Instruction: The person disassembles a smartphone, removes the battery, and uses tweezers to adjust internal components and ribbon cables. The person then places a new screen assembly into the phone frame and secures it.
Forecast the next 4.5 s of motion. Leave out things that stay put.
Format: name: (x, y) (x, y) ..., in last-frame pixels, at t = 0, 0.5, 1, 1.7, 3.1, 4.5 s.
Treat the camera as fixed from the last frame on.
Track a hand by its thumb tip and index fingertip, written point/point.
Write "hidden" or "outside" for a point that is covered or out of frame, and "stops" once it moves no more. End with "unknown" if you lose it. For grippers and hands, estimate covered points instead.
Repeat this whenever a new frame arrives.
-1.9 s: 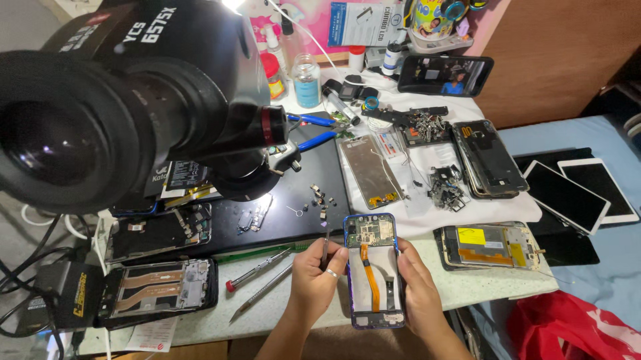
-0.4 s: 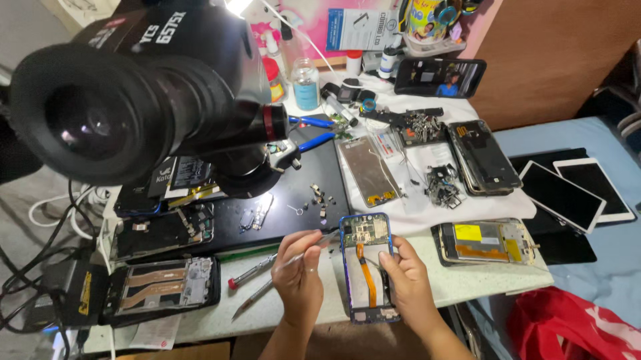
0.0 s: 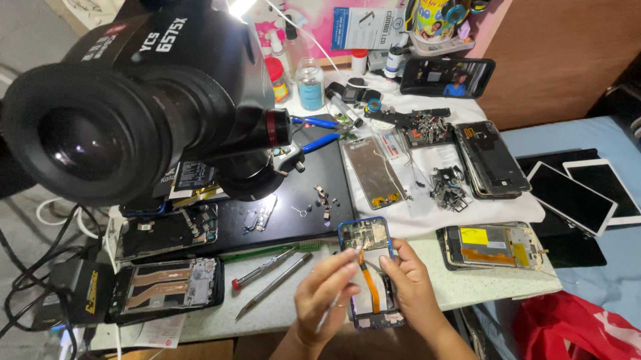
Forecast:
slim metal tweezers: (335, 299) (347, 282) (353, 294) (356, 298) (360, 295) (353, 296)
left hand: (359, 284)/(351, 268) (365, 278)/(352, 275) (365, 276)/(365, 267) (369, 275)/(364, 276) (368, 276)/(369, 268) (362, 282)/(352, 281)

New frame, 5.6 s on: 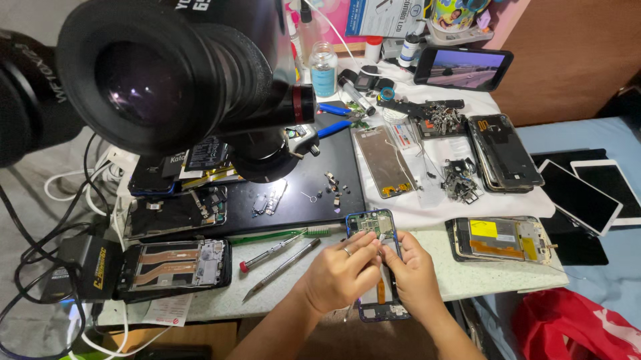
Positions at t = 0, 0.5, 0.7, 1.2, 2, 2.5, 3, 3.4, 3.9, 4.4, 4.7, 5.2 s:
opened blue smartphone with orange ribbon cable: (379, 266) (380, 263) (377, 263) (374, 265) (372, 270) (375, 271) (376, 276) (391, 280) (387, 272) (396, 275) stops
slim metal tweezers: (362, 283) (359, 282) (361, 274) (346, 237) (343, 227) (349, 236) (322, 248) (320, 277) (336, 288) (339, 293) (338, 295) (329, 273)
left hand: (375, 263)/(366, 265) (380, 263)/(371, 265) (376, 256)/(374, 253) (377, 230)/(375, 229) (377, 225)/(372, 226) (383, 232)/(378, 232) (353, 244)/(352, 234) (348, 264)/(346, 254) (352, 275)/(353, 263) (348, 282)/(354, 271) (346, 284)/(350, 278) (346, 270)/(350, 262)
right hand: (384, 246)/(378, 236) (384, 245)/(381, 235) (384, 245)/(386, 230) (380, 249)/(386, 232) (375, 255)/(381, 238) (376, 255)/(380, 239) (371, 261)/(362, 236) (385, 270)/(381, 247) (376, 288)/(380, 246) (373, 301)/(378, 254) stops

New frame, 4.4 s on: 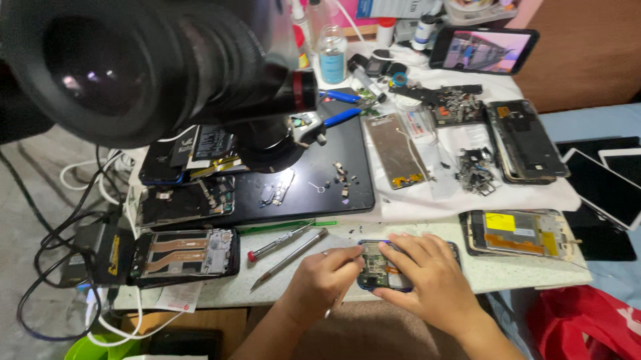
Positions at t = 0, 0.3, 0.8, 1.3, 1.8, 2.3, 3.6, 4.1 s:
slim metal tweezers: (344, 285) (343, 287) (333, 264) (340, 272) (347, 282) (348, 245) (340, 252) (364, 276)
left hand: (353, 274)/(359, 263) (351, 276)/(354, 270) (350, 262)/(355, 254) (350, 267)/(358, 257) (358, 276)/(362, 268) (359, 247)/(359, 248) (363, 256)/(360, 254) (363, 276)/(371, 261)

